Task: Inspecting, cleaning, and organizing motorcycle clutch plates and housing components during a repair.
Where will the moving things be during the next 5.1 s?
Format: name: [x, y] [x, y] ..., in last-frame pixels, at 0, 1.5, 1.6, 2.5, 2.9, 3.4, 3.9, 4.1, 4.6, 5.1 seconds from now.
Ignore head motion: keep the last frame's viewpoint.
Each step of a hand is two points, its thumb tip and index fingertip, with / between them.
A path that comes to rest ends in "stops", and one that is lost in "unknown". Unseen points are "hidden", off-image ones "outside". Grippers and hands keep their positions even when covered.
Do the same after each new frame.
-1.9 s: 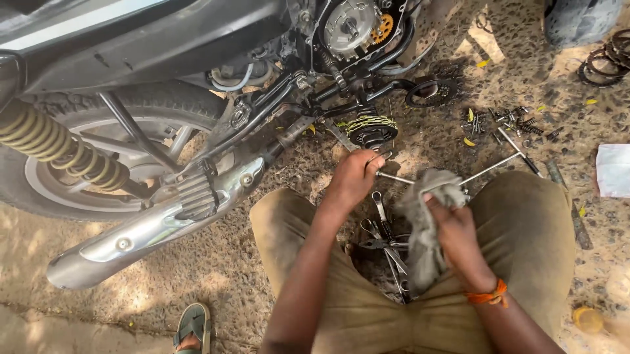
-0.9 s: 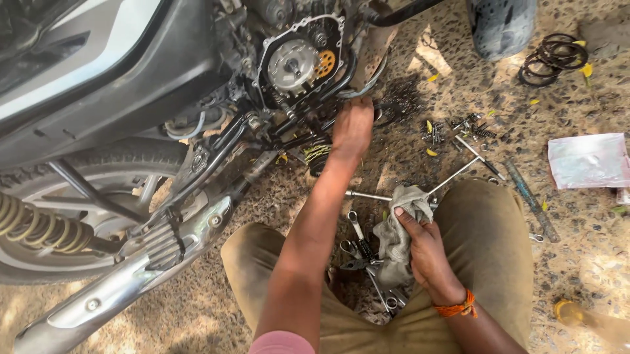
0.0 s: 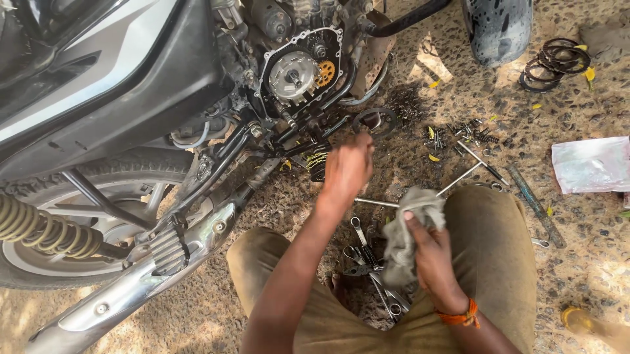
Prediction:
grey cleaning rag: [408, 234] [387, 224] [390, 223] [412, 200] [401, 214] [378, 252] [443, 281] [423, 281] [352, 230] [454, 226]
toothed steel clutch ring: [360, 162] [352, 213] [362, 241] [372, 221] [355, 223] [334, 226] [313, 229] [336, 230] [337, 239] [339, 247]
left hand: [354, 154]/[362, 147] [319, 203]/[344, 216] [349, 212]/[362, 221] [352, 227]/[330, 196] [340, 232]/[371, 191] [341, 227]/[368, 205] [274, 218]/[311, 182] [300, 219]/[353, 181] [321, 228]/[353, 195] [313, 228]/[348, 203]
right hand: [406, 220]/[400, 215] [394, 226]/[389, 205] [406, 195]/[391, 190] [414, 203]/[404, 203] [362, 247]/[360, 231] [391, 270]/[398, 259] [444, 283]/[443, 268] [423, 261]/[418, 227] [352, 225]/[357, 208] [440, 244]/[420, 227]

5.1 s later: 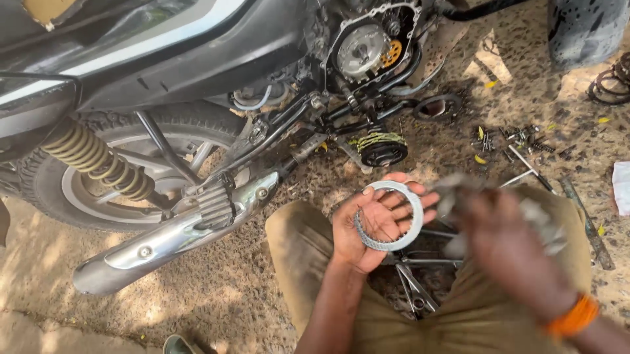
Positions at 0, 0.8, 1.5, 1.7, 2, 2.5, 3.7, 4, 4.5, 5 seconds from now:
grey cleaning rag: [502, 216] [409, 208] [430, 236] [400, 246] [394, 204] [422, 243] [437, 223] [479, 199] [403, 251] [442, 227]
toothed steel clutch ring: [388, 215] [400, 204] [383, 205] [400, 207] [395, 196] [390, 184] [380, 158] stops
toothed steel clutch ring: [437, 107] [437, 107] [437, 107] [437, 107] [437, 107] [437, 107] [439, 97] [525, 173] [428, 201] [373, 202]
left hand: [367, 192]/[401, 176] [385, 206]/[402, 186] [374, 191]/[365, 170] [380, 199]/[406, 167] [370, 197]/[395, 172] [381, 175]/[380, 177] [414, 125]/[418, 117] [429, 201]/[431, 196] [381, 212]/[384, 222] [342, 190]/[355, 197]
right hand: [484, 233]/[464, 214] [400, 237]/[415, 218] [415, 226]/[421, 213] [396, 257]/[402, 233] [393, 228]/[398, 199] [422, 250]/[423, 230] [444, 219]/[437, 202] [503, 216]/[489, 194] [384, 263]/[376, 246] [442, 228]/[440, 199]

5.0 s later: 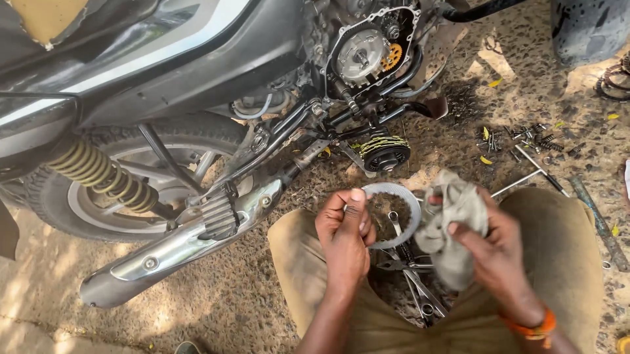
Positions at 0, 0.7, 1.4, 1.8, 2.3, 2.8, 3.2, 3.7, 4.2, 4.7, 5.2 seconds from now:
grey cleaning rag: [453, 226] [416, 259] [430, 267] [399, 240] [400, 241] [302, 203] [402, 251] [415, 185] [428, 229] [408, 171] [392, 197]
toothed steel clutch ring: [388, 215] [397, 204] [404, 224] [396, 230] [397, 235] [416, 192] [392, 242] [456, 166] [475, 247] [399, 191] [384, 181]
left hand: [351, 192]/[363, 199] [348, 192]/[365, 192] [399, 243]/[406, 228] [384, 240]/[372, 228] [383, 213]/[370, 200] [290, 228]/[278, 196] [368, 209]/[372, 213] [419, 194]/[417, 182] [436, 196]/[425, 187] [375, 161]/[379, 148] [399, 160]/[397, 159]
right hand: [453, 227]/[450, 198] [409, 247]/[403, 230] [430, 215]/[407, 213] [412, 225]/[404, 227] [416, 231]/[413, 216] [436, 159]/[425, 159] [399, 213]/[399, 208] [487, 139]/[471, 141] [439, 170]/[442, 181] [429, 113]/[446, 128] [401, 145]/[412, 140]

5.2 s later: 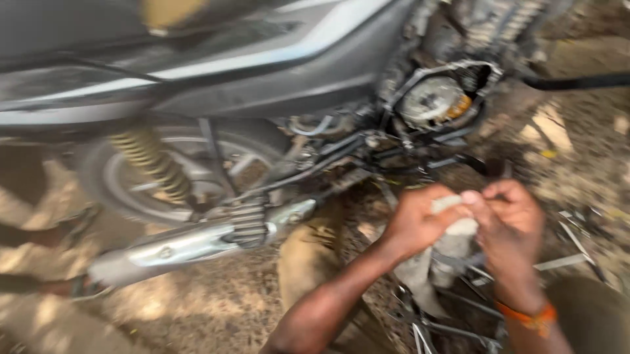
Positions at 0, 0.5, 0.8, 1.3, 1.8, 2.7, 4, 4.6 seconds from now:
grey cleaning rag: [443, 246] [412, 194] [436, 216] [397, 313] [400, 274] [394, 273] [421, 272] [452, 293]
toothed steel clutch ring: [463, 234] [454, 210] [452, 222] [586, 210] [408, 257] [433, 275] [450, 269] [460, 252]
left hand: [465, 211]/[461, 208] [381, 148]/[399, 144] [437, 206]/[432, 177] [387, 260]/[390, 277] [384, 234]/[395, 230] [374, 237]/[396, 234] [419, 252]/[423, 249] [430, 264]/[442, 265]
right hand: [472, 197]/[485, 195] [497, 195]/[485, 192] [456, 206]/[451, 201] outside/[624, 206] [453, 283]/[455, 268] [444, 242]/[434, 259] [485, 244]/[475, 230] [498, 229]/[481, 239]

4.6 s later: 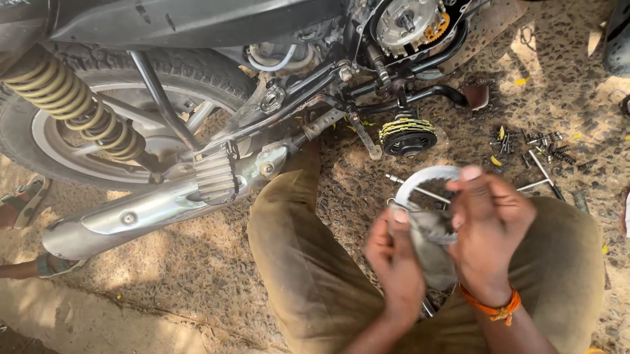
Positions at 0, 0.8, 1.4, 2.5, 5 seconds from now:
grey cleaning rag: [428, 246] [405, 224] [428, 238] [447, 251] hidden
toothed steel clutch ring: [433, 204] [430, 227] [446, 210] [451, 215] [513, 115]
left hand: [404, 220]/[417, 219] [407, 201]/[410, 198] [414, 225]/[423, 216] [426, 224]/[443, 228] unknown
right hand: [468, 173]/[452, 187] [422, 201]/[430, 219] [499, 207]/[467, 216] [492, 180]/[477, 191] outside

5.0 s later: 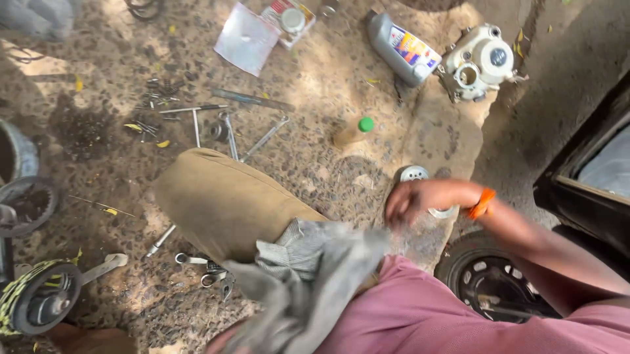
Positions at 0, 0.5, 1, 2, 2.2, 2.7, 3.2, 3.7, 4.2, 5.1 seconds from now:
grey cleaning rag: hidden [312, 279] [341, 262] outside outside outside [161, 338] outside outside [233, 341]
round silver clutch pressure plate with holes: [413, 180] [412, 174] outside outside outside outside outside outside outside outside
right hand: [403, 228]/[388, 221] [401, 199]/[413, 155] [368, 329]/[329, 317] outside outside outside outside outside outside outside

